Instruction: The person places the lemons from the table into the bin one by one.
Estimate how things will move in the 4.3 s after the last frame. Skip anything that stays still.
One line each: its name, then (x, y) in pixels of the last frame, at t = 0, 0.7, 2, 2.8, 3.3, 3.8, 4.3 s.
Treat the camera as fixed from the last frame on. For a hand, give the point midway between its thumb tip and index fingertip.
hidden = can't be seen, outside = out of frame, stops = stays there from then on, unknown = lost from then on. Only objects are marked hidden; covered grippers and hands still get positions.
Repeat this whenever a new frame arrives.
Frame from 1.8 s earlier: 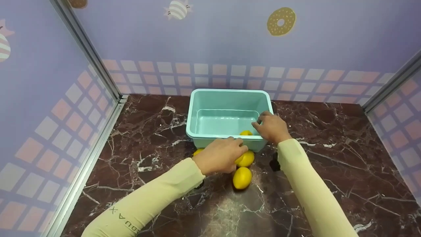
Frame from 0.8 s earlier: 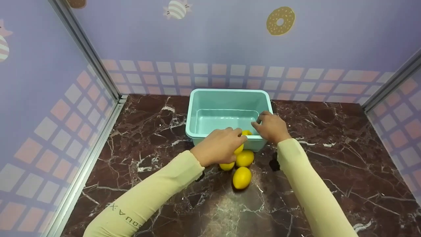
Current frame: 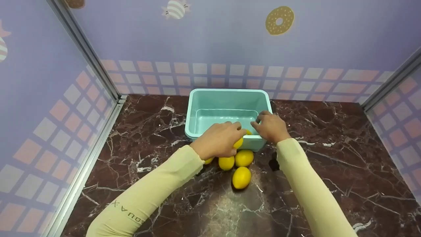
yellow lemon: (237, 142) (237, 138) (238, 125) (237, 119) (238, 116) (239, 113) (238, 108)
left hand: (237, 140) (236, 137) (238, 123) (237, 117) (238, 115) (239, 112) (237, 108)

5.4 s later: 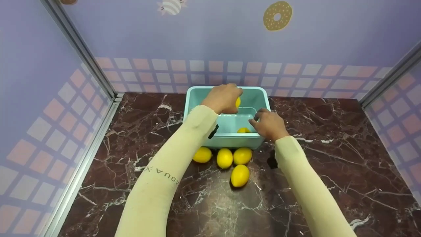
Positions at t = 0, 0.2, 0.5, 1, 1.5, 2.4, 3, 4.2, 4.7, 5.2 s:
yellow lemon: (237, 101) (237, 102) (238, 101) (213, 132) stops
left hand: (235, 100) (236, 100) (236, 100) (235, 100) (235, 103) (238, 111) (239, 117) (241, 132) (242, 139) (242, 145)

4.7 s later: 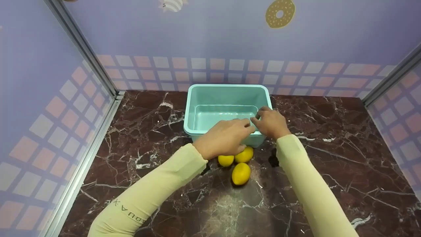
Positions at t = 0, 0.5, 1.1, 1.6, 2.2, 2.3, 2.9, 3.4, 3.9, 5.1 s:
left hand: (244, 137) (243, 143) (247, 150) (249, 154) (251, 160) (251, 161) (252, 162) (249, 163) (248, 166) (246, 171)

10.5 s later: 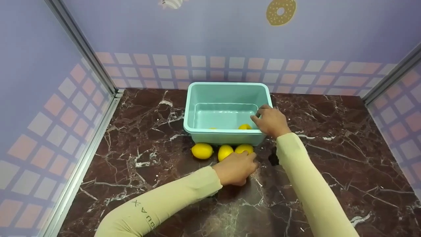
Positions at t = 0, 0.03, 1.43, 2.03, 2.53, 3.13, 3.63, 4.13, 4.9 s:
left hand: (245, 170) (245, 170) (247, 162) (248, 159) (246, 155) (246, 151) (246, 148) (247, 144) (245, 139)

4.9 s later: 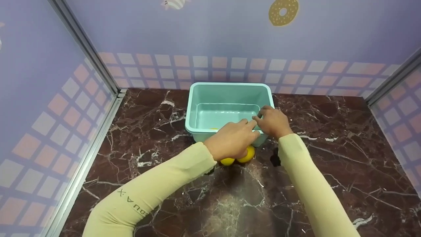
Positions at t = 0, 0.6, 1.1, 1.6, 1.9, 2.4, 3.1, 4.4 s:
yellow lemon: hidden hidden (241, 137) (240, 134) (239, 132) (236, 129) (232, 125) (225, 116)
left hand: (247, 140) (244, 135) (241, 134) (240, 131) (239, 129) (237, 127) (234, 123) (225, 116)

